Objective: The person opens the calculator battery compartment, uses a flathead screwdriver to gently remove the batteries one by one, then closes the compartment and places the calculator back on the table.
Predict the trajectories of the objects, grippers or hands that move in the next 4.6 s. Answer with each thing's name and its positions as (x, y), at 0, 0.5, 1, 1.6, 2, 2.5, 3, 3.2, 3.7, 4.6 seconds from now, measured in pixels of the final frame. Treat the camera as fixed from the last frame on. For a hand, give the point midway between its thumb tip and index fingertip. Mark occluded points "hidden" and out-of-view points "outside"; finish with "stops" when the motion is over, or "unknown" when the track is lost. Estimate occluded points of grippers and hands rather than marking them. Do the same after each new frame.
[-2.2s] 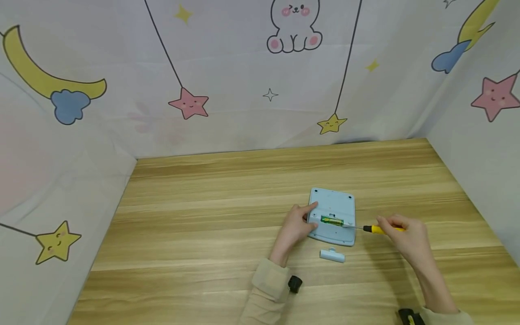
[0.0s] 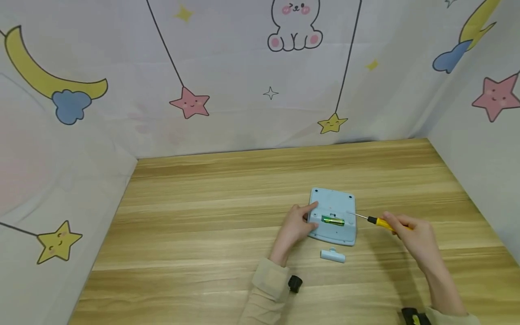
yellow-handled screwdriver: (379, 222) (375, 222) (378, 222) (386, 223) (388, 223) (385, 224) (383, 226) (383, 227) (383, 230) (384, 233)
right hand: (376, 217) (372, 218) (375, 218) (382, 219) (386, 220) (384, 221) (383, 222) (383, 223) (384, 226) (382, 228)

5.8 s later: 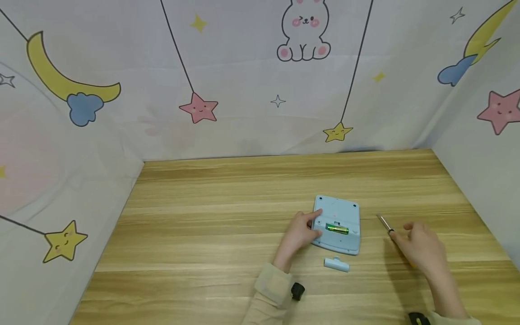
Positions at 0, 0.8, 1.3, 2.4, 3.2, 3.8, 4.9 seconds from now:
right hand: (391, 229) (372, 226) (351, 226) (333, 230) (332, 231) (332, 231) (340, 234)

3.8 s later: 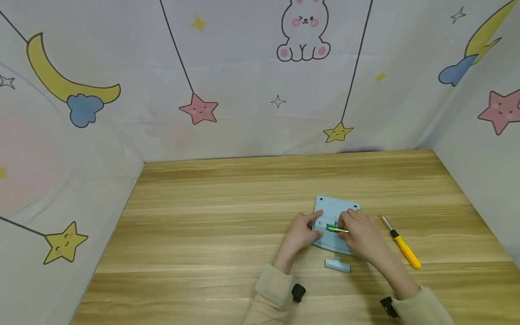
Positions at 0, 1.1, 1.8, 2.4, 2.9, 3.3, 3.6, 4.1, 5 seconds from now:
green battery: (338, 229) (346, 232) (356, 234) (372, 236) (378, 241) (378, 242) (378, 242) (378, 243) (376, 239)
right hand: (333, 231) (341, 234) (352, 236) (367, 238) (371, 242) (371, 243) (371, 243) (370, 244) (371, 237)

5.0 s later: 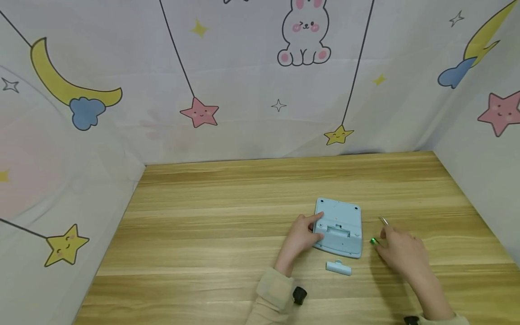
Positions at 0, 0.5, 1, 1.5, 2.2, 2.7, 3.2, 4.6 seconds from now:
right hand: (371, 241) (371, 236) (365, 236) (356, 242) (337, 258) (331, 263) (330, 264) (333, 254)

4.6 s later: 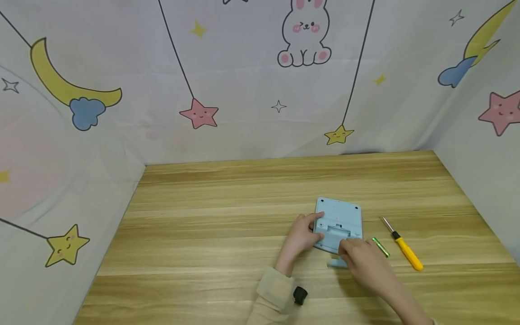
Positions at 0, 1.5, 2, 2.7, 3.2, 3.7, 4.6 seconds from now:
light blue battery cover: (339, 264) (337, 234) stops
right hand: (334, 255) (335, 230) (334, 226) (334, 226) (331, 229) (329, 231) (334, 232)

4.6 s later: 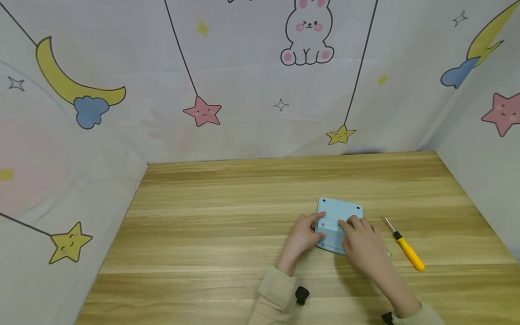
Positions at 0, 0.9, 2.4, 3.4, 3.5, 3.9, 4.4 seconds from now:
light blue battery cover: (336, 230) (339, 230) (341, 229) (340, 222) (340, 221) (341, 214) hidden
left hand: (319, 223) (313, 221) (317, 219) (314, 216) (313, 216) (314, 214) (314, 211)
right hand: (336, 229) (352, 229) (354, 225) (356, 226) (356, 226) (357, 224) (360, 222)

